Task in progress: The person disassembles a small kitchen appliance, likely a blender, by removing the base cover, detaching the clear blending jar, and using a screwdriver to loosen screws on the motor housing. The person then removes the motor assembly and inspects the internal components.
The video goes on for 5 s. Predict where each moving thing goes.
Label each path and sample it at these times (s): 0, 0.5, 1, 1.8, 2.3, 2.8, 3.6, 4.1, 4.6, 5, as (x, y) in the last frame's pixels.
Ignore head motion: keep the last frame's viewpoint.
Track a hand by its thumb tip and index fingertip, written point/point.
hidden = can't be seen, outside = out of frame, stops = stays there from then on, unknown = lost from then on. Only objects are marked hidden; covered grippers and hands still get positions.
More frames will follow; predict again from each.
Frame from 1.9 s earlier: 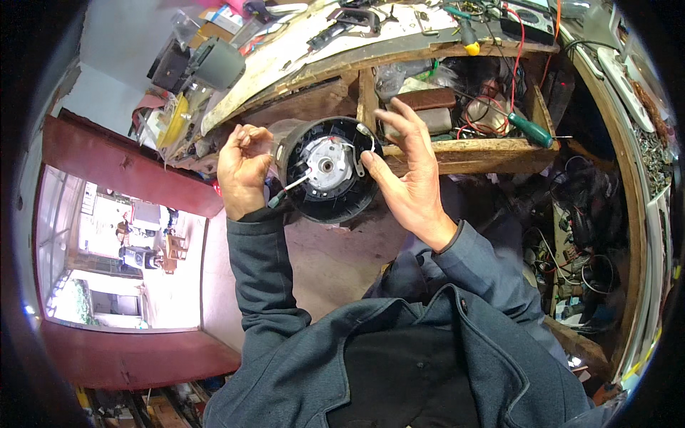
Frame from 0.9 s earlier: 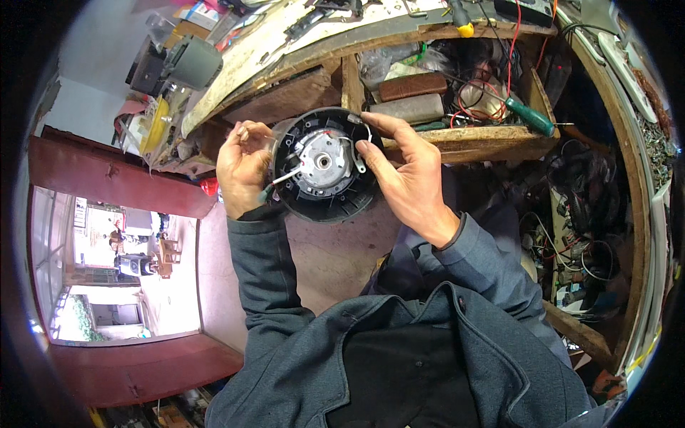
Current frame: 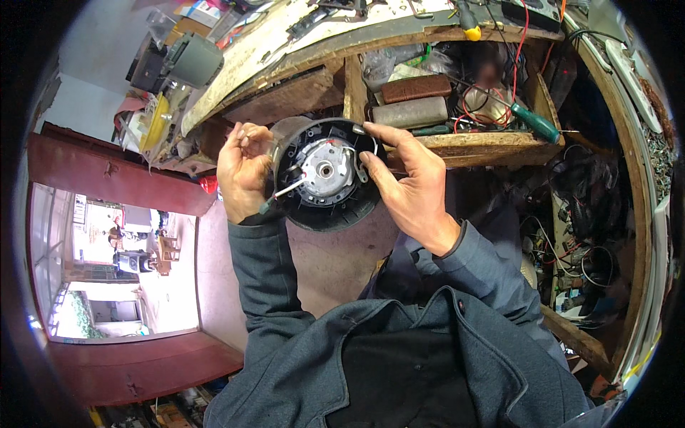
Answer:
clear blender jar with black base: (324, 171) (321, 174) (320, 160) (337, 112) (337, 100) (332, 104) (341, 102) (334, 119) (332, 123) (337, 115)
left hand: (238, 121)/(235, 135) (238, 125)/(233, 141) (231, 112)/(228, 125) (247, 83)/(243, 90) (251, 79)/(251, 79) (248, 83)/(246, 89) (246, 81)/(244, 86) (239, 88)/(238, 101) (240, 91)/(238, 106) (241, 86)/(241, 98)

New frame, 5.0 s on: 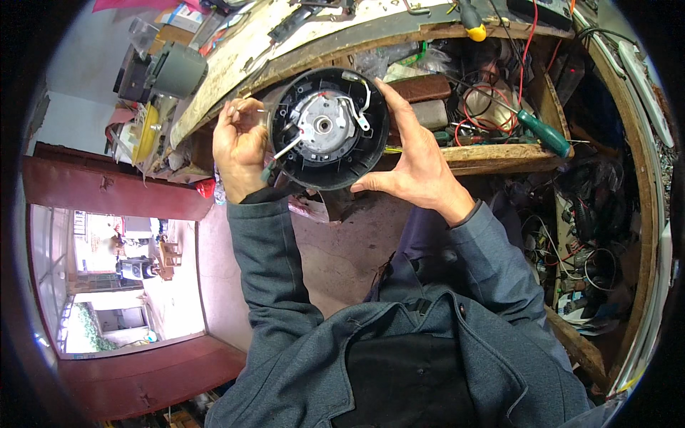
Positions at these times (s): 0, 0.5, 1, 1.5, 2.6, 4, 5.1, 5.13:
clear blender jar with black base: (326, 128) (326, 131) (333, 112) (337, 117) (322, 124) (314, 143) (310, 157) (310, 158)
left hand: (223, 99)/(224, 113) (224, 102)/(225, 116) (224, 103)/(227, 114) (222, 110)/(226, 122) (222, 120)/(222, 131) (224, 137)/(224, 154) stops
right hand: (351, 193)/(380, 81) (353, 194)/(375, 84) (380, 171)/(386, 73) (370, 121)/(384, 95) (329, 160)/(326, 132) (351, 165)/(343, 152) (347, 144)/(352, 119) (346, 145)/(352, 119)

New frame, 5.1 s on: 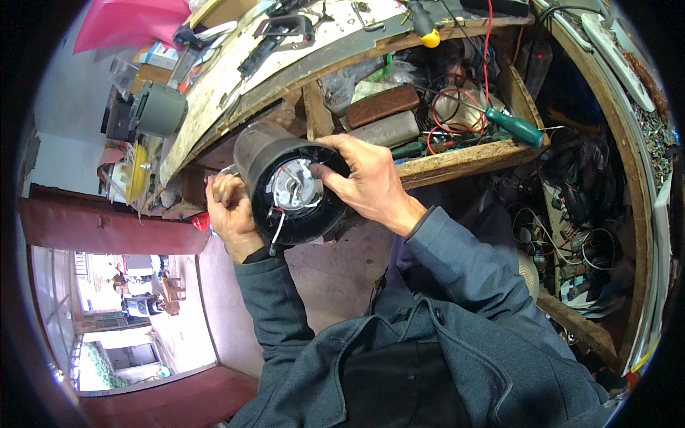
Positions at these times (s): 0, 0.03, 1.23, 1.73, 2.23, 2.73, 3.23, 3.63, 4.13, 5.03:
clear blender jar with black base: (290, 184) (290, 185) (294, 177) (295, 170) (294, 165) (295, 161) (300, 150) (295, 153) (298, 144) (296, 161)
long green-handled screwdriver: (486, 111) (486, 111) (486, 111) (486, 111) (486, 111) (486, 111) (486, 111) (486, 111) (486, 111) (472, 183)
left hand: (208, 175)/(212, 193) (208, 174)/(212, 193) (205, 168)/(210, 188) (206, 161)/(209, 176) (208, 159)/(211, 167) (209, 156)/(210, 170) (215, 151)/(224, 149) (232, 163)/(210, 163) (241, 136)/(231, 160) (246, 133)/(236, 153)
right hand: (320, 169)/(322, 144) (320, 169)/(322, 144) (322, 156)/(327, 131) (321, 169)/(326, 119) (312, 178)/(323, 109) (320, 161)/(320, 109) (325, 149)/(325, 121) (329, 146)/(326, 122) (348, 151)/(353, 125) (540, 226)/(566, 190)

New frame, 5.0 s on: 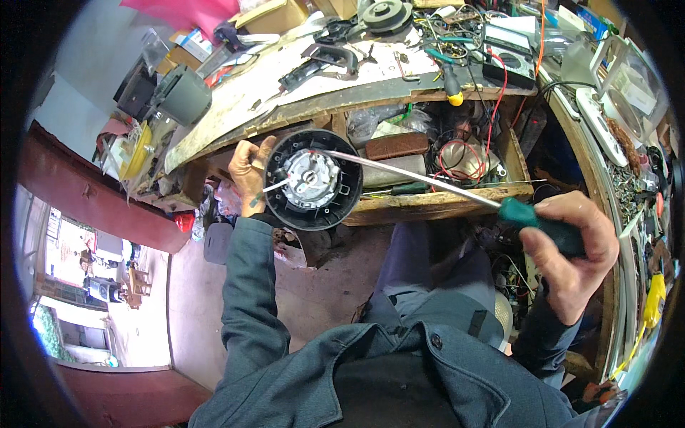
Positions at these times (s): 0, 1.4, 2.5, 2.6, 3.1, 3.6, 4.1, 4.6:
clear blender jar with black base: (310, 179) (324, 182) (333, 172) stops
long green-handled screwdriver: (482, 201) (424, 199) (455, 186) (458, 185) (457, 190) (446, 210) (452, 183) (443, 199)
left hand: (271, 142)/(257, 158) (282, 133)/(261, 148) (304, 115)/(281, 124) (306, 114)/(283, 123) (305, 105)/(281, 118) (300, 103)/(278, 119) (305, 104)/(286, 117) (300, 107)/(283, 118)
right hand: (525, 234)/(543, 209) (475, 237)/(467, 223) (503, 229)/(477, 184) (504, 225)/(479, 182) (494, 233)/(478, 189) (485, 256)/(470, 213) (489, 222)/(469, 183) (477, 245)/(460, 205)

